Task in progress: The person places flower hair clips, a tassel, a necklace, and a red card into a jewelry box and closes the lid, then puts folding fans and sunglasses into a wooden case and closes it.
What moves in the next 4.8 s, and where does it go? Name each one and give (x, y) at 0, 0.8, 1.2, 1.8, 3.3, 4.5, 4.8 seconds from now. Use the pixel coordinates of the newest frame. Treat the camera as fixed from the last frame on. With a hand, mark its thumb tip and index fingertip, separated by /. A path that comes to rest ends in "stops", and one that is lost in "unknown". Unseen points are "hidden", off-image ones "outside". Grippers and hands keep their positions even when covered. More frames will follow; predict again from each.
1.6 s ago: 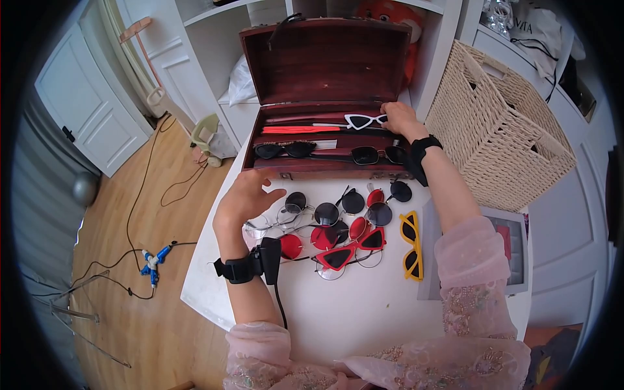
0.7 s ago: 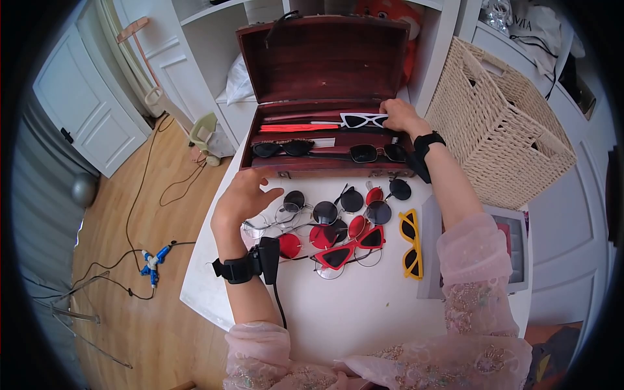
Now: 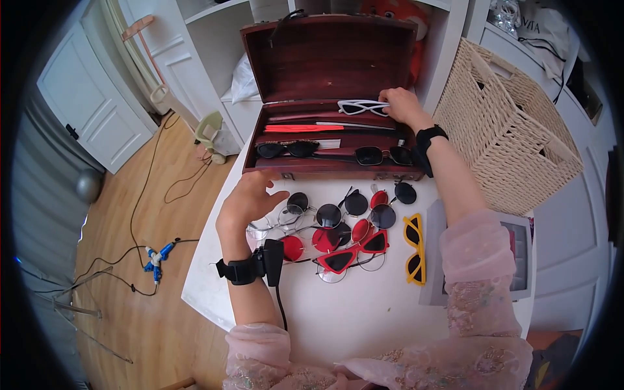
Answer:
white cat-eye sunglasses: (365, 107) (361, 111) (365, 119) (365, 125) (353, 142) stops
right hand: (388, 108)/(383, 101) (383, 107)/(380, 101) (378, 113)/(378, 106) (385, 127)/(383, 116) (365, 117)/(362, 109) (375, 254)/(373, 246) (375, 255)/(375, 247)

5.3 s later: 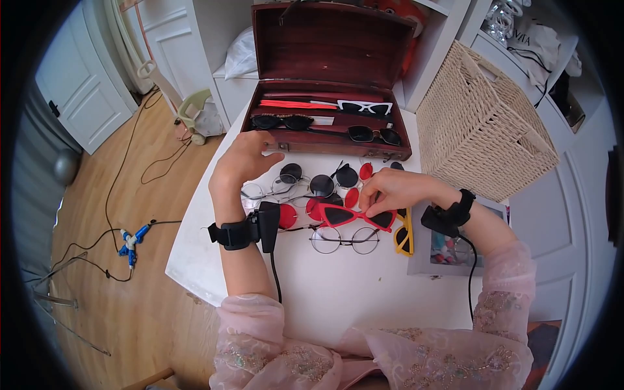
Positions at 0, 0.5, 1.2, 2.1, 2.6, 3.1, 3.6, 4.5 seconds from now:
red cat-eye sunglasses: (357, 216) (353, 200) (333, 182) (326, 115) (318, 122) (317, 107) (299, 102) (306, 88)
left hand: (281, 158)/(270, 144) (284, 159)/(272, 146) (306, 160)/(300, 164) (275, 152)/(266, 146) (272, 151)/(265, 143) (271, 152)/(262, 144) (272, 151)/(264, 145) (276, 152)/(268, 145)
right hand: (371, 215)/(368, 209) (366, 206)/(365, 204) (343, 184)/(341, 182) (335, 118)/(334, 113) (330, 122)/(327, 117) (328, 109)/(325, 106) (309, 98)/(307, 95) (320, 95)/(316, 86)

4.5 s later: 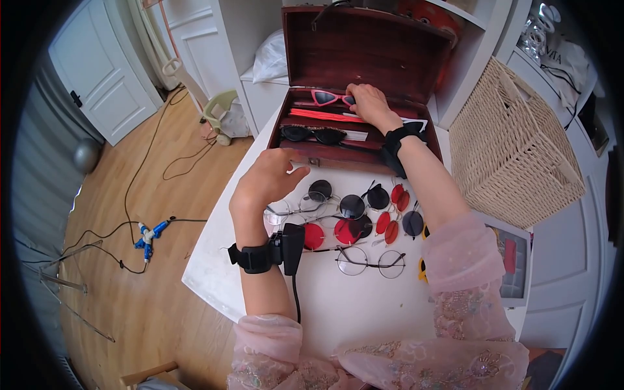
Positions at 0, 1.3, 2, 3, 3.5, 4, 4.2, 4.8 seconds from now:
red cat-eye sunglasses: (338, 98) (330, 103) (324, 103) (322, 103) (325, 109) stops
right hand: (354, 108)/(349, 97) (356, 110)/(350, 101) (347, 107)/(342, 104) (340, 114)/(345, 109) (347, 115)/(346, 102) (343, 118)/(343, 106) (343, 117)/(340, 100) (366, 156)/(365, 150)

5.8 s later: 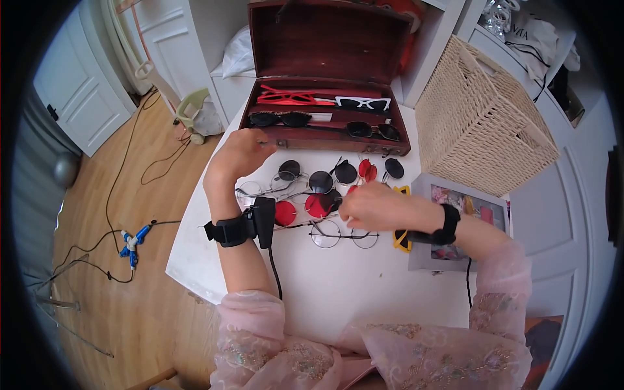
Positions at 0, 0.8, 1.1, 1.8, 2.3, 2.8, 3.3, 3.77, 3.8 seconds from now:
yellow cat-eye sunglasses: (403, 227) (405, 222) (400, 219) (361, 156) (318, 115) (319, 126) stops
right hand: (355, 221)/(355, 216) (411, 205)/(405, 207) (412, 211)/(406, 211) (382, 155)/(381, 149) (326, 120)/(329, 115) (329, 127)/(329, 120) (333, 124)/(328, 115) (334, 119)/(329, 115) (334, 119)/(329, 115)

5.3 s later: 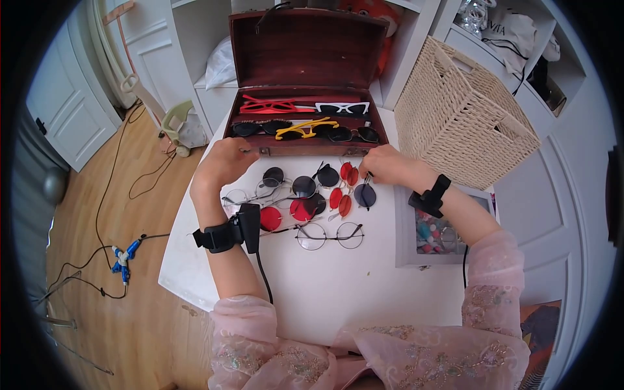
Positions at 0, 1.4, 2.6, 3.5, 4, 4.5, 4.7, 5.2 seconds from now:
round dark-lens sunglasses: (369, 184) (366, 182) (367, 180) (368, 124) (355, 111) (351, 119) (349, 120) (347, 124)
right hand: (376, 177)/(366, 176) (363, 176)/(365, 174) (369, 179)/(371, 179) (372, 129)/(373, 123) (353, 113)/(354, 107) (356, 128)/(359, 117) (349, 130)/(357, 117) (348, 128)/(351, 126)

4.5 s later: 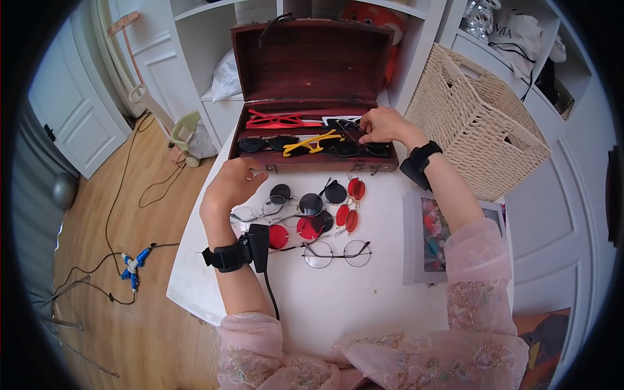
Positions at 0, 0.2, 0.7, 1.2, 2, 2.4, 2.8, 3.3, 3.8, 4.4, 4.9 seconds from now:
round dark-lens sunglasses: (358, 134) (357, 134) (354, 139) (364, 122) (362, 128) (361, 125) (356, 119) (352, 125) stops
left hand: (266, 177)/(257, 171) (265, 177)/(257, 169) (265, 176)/(256, 170) (265, 176)/(256, 170) (265, 177)/(256, 170) (264, 176)/(256, 169) (264, 177)/(255, 170) (266, 177)/(256, 170) (266, 177)/(258, 169) (270, 177)/(263, 171) (319, 194)/(312, 181)
right hand: (363, 142)/(366, 131) (357, 145)/(364, 130) (356, 143)/(359, 140) (359, 123)/(362, 120) (360, 128)/(362, 125) (360, 132)/(365, 121) (360, 126)/(361, 117) (353, 123)/(350, 116) (354, 127)/(350, 120) (402, 148)/(400, 135) (423, 199)/(426, 180)

